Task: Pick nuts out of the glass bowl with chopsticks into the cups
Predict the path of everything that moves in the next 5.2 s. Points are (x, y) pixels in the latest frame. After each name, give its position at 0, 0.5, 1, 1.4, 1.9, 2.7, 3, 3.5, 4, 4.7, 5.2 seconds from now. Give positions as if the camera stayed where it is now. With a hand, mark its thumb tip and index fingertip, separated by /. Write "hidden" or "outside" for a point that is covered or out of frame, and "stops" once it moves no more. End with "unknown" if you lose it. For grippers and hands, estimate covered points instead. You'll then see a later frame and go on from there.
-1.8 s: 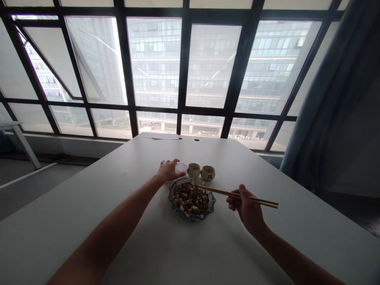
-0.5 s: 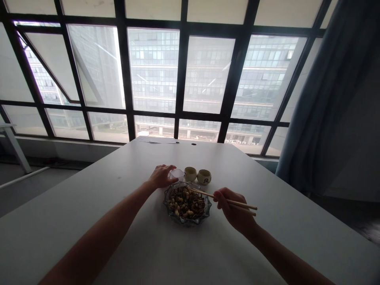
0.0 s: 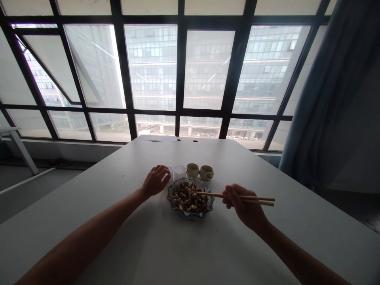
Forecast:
pair of wooden chopsticks: (234, 197) (228, 200) (228, 202) (231, 196) (228, 197) (231, 203) (234, 204) (237, 204) (229, 206) (231, 201) (226, 206)
left hand: (170, 176)/(170, 177) (166, 176)/(167, 177) (169, 184)/(168, 169) (170, 181)/(168, 165) (165, 174)/(160, 174) (173, 187)/(159, 194) (173, 187)/(160, 194) (173, 187)/(159, 194) (173, 187)/(160, 195) (172, 187)/(160, 199) (169, 188)/(162, 200)
right hand: (225, 188)/(223, 199) (223, 188)/(220, 201) (221, 190)/(218, 202) (221, 189)/(221, 200) (218, 187)/(221, 199) (224, 192)/(223, 204) (225, 193)/(225, 206) (228, 196)/(228, 207) (219, 198)/(221, 209) (221, 195)/(221, 203) (215, 200)/(217, 209)

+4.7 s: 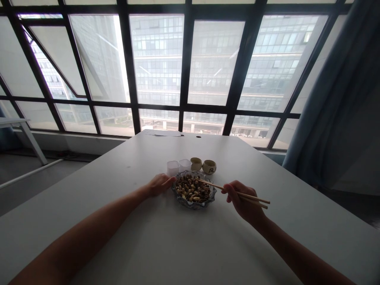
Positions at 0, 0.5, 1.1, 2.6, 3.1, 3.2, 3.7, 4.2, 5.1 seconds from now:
pair of wooden chopsticks: (234, 192) (229, 196) (232, 194) (237, 184) (239, 186) (239, 186) (237, 197) (235, 195) (239, 192)
left hand: (176, 178)/(165, 188) (174, 178)/(166, 189) (174, 179)/(166, 188) (175, 180)/(165, 188) (172, 174)/(176, 175) (172, 174)/(175, 174) (168, 172)/(168, 164) (170, 170)/(169, 170) (170, 167)/(168, 164)
right hand: (224, 185)/(224, 193) (218, 190)/(220, 199) (222, 186)/(223, 196) (237, 174)/(230, 182) (234, 176)/(230, 184) (234, 177)/(229, 185) (226, 189)/(225, 195) (223, 189)/(223, 196) (227, 184)/(226, 192)

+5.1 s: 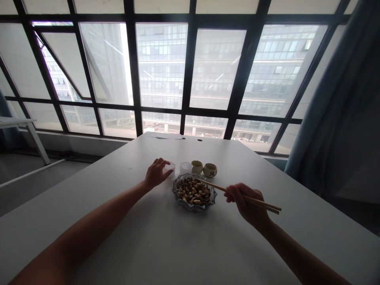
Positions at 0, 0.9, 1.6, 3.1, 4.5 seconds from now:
pair of wooden chopsticks: (239, 195) (244, 185) (212, 174) (225, 198) (231, 196)
left hand: (172, 169)/(169, 166) (188, 170)/(190, 157) (189, 172)/(188, 160) (179, 179)/(169, 187) (178, 178)/(170, 188)
right hand: (227, 187)/(226, 195) (244, 175)/(237, 182) (206, 171)/(206, 174) (220, 189)/(217, 200) (223, 188)/(223, 198)

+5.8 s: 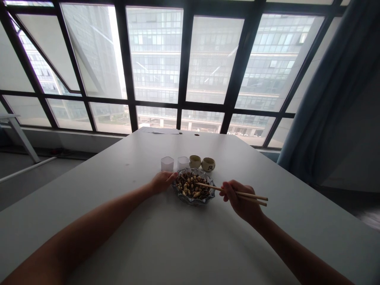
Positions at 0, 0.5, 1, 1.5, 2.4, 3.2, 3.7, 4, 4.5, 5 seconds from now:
pair of wooden chopsticks: (232, 193) (237, 192) (239, 183) (238, 182) (248, 183) (235, 202) (235, 203) (236, 201) (239, 194) (234, 195)
right hand: (223, 184)/(223, 195) (226, 181)/(226, 193) (237, 171)/(231, 182) (238, 170)/(232, 180) (243, 173)/(237, 179) (223, 198)/(222, 201) (224, 196)/(225, 202) (225, 194)/(226, 201) (228, 186)/(227, 195) (224, 188)/(224, 197)

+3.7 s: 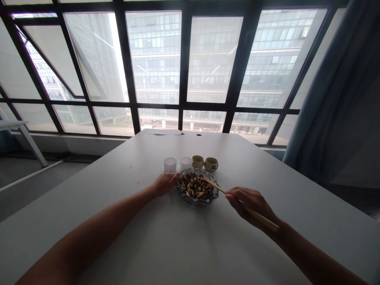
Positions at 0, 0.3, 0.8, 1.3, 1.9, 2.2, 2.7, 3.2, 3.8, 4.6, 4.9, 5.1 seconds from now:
pair of wooden chopsticks: (239, 203) (240, 201) (242, 194) (238, 195) (241, 195) (242, 196) (242, 195) (240, 195) (194, 169) (223, 176) (221, 173) (218, 174)
left hand: (179, 174)/(173, 185) (177, 175)/(174, 186) (183, 178)/(172, 185) (181, 173)/(171, 180) (179, 172)/(175, 180) (172, 168)/(169, 162) (172, 171)/(168, 168) (171, 170)/(174, 160) (174, 171)/(175, 159) (175, 170)/(169, 161) (176, 170)/(168, 178) (181, 176)/(169, 181)
right hand: (227, 196)/(228, 202) (228, 194)/(229, 201) (232, 186)/(231, 195) (228, 188)/(228, 198) (231, 188)/(229, 195) (231, 187)/(230, 196) (231, 188)/(231, 196) (230, 188)/(229, 196) (187, 167)/(190, 172) (212, 170)/(217, 183) (210, 169)/(216, 180) (210, 171)/(215, 179)

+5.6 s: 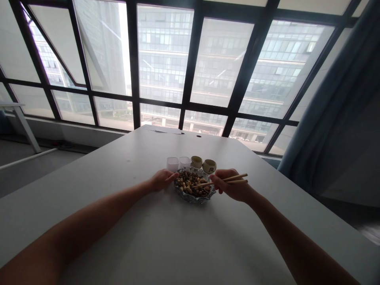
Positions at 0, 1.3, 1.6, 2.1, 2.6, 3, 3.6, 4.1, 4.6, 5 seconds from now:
pair of wooden chopsticks: (220, 182) (229, 178) (221, 180) (225, 177) (227, 176) (226, 179) (225, 178) (224, 178) (234, 174) (245, 192)
right hand: (209, 177)/(215, 188) (218, 168)/(220, 183) (211, 173)/(214, 185) (214, 170)/(219, 182) (219, 167)/(219, 180) (215, 173)/(219, 184) (214, 175)/(218, 185) (213, 175)/(218, 186) (223, 168)/(224, 179) (245, 180)/(235, 189)

